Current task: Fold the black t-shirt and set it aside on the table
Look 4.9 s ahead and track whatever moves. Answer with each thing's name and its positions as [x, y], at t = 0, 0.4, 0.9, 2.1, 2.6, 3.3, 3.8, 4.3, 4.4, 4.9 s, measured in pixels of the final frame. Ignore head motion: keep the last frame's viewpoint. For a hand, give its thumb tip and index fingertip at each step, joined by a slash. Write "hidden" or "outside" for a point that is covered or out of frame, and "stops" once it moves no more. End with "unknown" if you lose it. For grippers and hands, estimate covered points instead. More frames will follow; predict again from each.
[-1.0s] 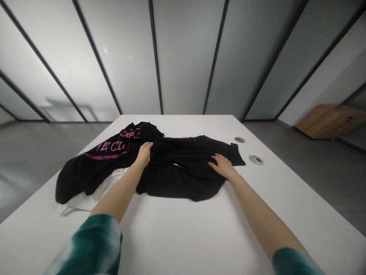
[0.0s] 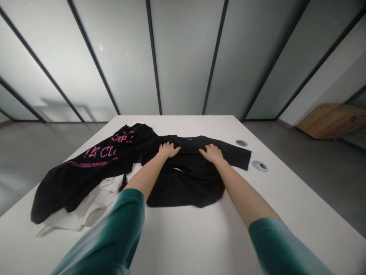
black Nike t-shirt: [189, 170] [188, 166] [188, 162] [194, 157] [196, 155] [196, 174] [195, 169] [196, 179] [196, 179] [195, 184]
left hand: [180, 147]/[172, 145] [178, 153]/[171, 151] [172, 159]/[168, 156] [179, 169]/[178, 174] [165, 169]/[169, 166] [167, 169]/[167, 165] [171, 168]/[165, 157] [171, 174]/[163, 167] [174, 168]/[167, 159] [174, 168]/[168, 157]
right hand: [200, 150]/[205, 147] [197, 156]/[202, 155] [205, 157]/[207, 156] [191, 184]/[191, 171] [235, 170]/[227, 163] [260, 162]/[251, 164] [219, 177]/[222, 167] [220, 175]/[222, 168] [215, 169]/[216, 161] [211, 172]/[216, 163]

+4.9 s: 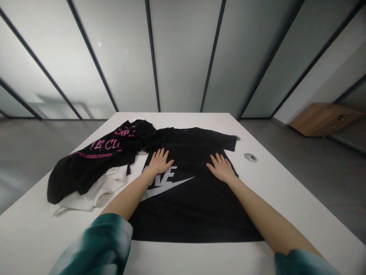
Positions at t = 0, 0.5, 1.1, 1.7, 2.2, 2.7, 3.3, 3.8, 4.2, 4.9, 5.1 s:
black Nike t-shirt: [192, 174] [191, 173] [191, 175] [193, 180] [193, 182] [192, 181] [191, 181] [190, 181] [191, 182] [191, 182] [191, 179]
right hand: [207, 164]/[211, 156] [207, 162]/[211, 154] [206, 165]/[211, 156] [231, 143]/[234, 145] [231, 141]/[232, 140] [212, 138]/[208, 133] [201, 145]/[195, 139] [201, 141]/[203, 135] [203, 140]/[207, 137] [199, 146]/[201, 140] [196, 157]/[198, 150]

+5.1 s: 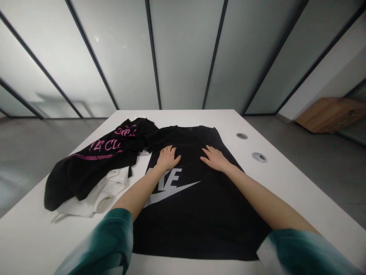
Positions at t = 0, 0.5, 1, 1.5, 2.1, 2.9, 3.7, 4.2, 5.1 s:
left hand: [180, 156]/[176, 149] [152, 137]/[149, 133] [146, 127]/[145, 126] [156, 123]/[155, 121] [183, 140]/[182, 138] [174, 141]/[167, 136] [179, 151]/[173, 142] [174, 155]/[169, 146] unknown
right hand: [200, 157]/[202, 149] [201, 159]/[202, 151] [200, 159]/[201, 152] [200, 159]/[201, 152] [200, 160]/[201, 152] [200, 160]/[200, 152] [206, 154]/[205, 149] [204, 154]/[210, 147] [209, 156]/[211, 148]

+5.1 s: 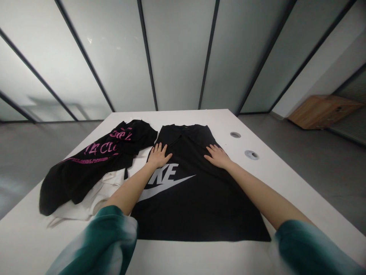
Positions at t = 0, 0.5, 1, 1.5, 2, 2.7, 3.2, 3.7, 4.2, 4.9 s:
black Nike t-shirt: [191, 173] [191, 168] [191, 168] [189, 154] [190, 157] [189, 143] [191, 164] [189, 152] [189, 166] [191, 171]
right hand: [204, 155]/[206, 147] [210, 150]/[212, 142] [230, 171]/[235, 172] [225, 157]/[230, 152] [236, 175]/[234, 179] [209, 161]/[213, 152] [238, 163]/[232, 169] [218, 147]/[220, 140] [220, 166]/[221, 159] [232, 152]/[233, 152]

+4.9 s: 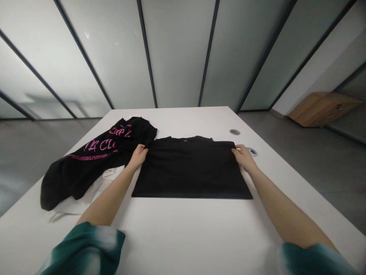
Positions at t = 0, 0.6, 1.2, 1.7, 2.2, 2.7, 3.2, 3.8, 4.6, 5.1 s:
black Nike t-shirt: [190, 168] [188, 158] [190, 159] [193, 155] [191, 155] [187, 158] [187, 158] [188, 158] [189, 157] [188, 121]
left hand: [147, 149]/[146, 149] [148, 140]/[146, 137] [171, 155]/[168, 146] [178, 155]/[172, 152] [176, 164]/[174, 155] [161, 154]/[158, 149] [161, 153]/[158, 149] [165, 148]/[164, 146] [166, 144]/[168, 141] [159, 94]/[165, 102]
right hand: [231, 149]/[232, 149] [219, 131]/[219, 129] [188, 178]/[188, 166] [208, 152]/[210, 145] [209, 155]/[211, 148] [211, 155]/[212, 150] [213, 154]/[212, 151] [211, 147]/[210, 148] [214, 145]/[211, 142] [222, 102]/[220, 105]

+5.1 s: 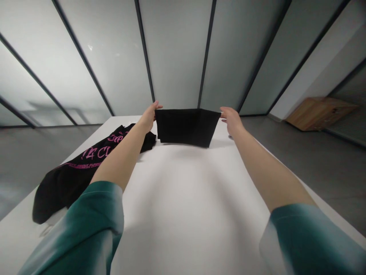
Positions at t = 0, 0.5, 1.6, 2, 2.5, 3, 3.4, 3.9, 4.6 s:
black Nike t-shirt: [186, 127] [187, 154] [188, 155] [188, 155] [179, 148] [189, 163] [190, 163] [191, 162] [188, 150]
left hand: [157, 101]/[163, 109] [162, 160]/[163, 161] [166, 159]/[163, 157] [177, 167]/[176, 158] [177, 162]/[172, 156] [174, 161]/[169, 154] [173, 159]/[172, 157] [175, 156]/[173, 145] [168, 134]/[171, 132]
right hand: [219, 109]/[218, 111] [219, 158]/[216, 158] [213, 155]/[212, 152] [194, 164]/[194, 155] [199, 156]/[198, 151] [206, 155]/[210, 156] [205, 153]/[205, 155] [207, 156]/[204, 152] [209, 137]/[206, 135]

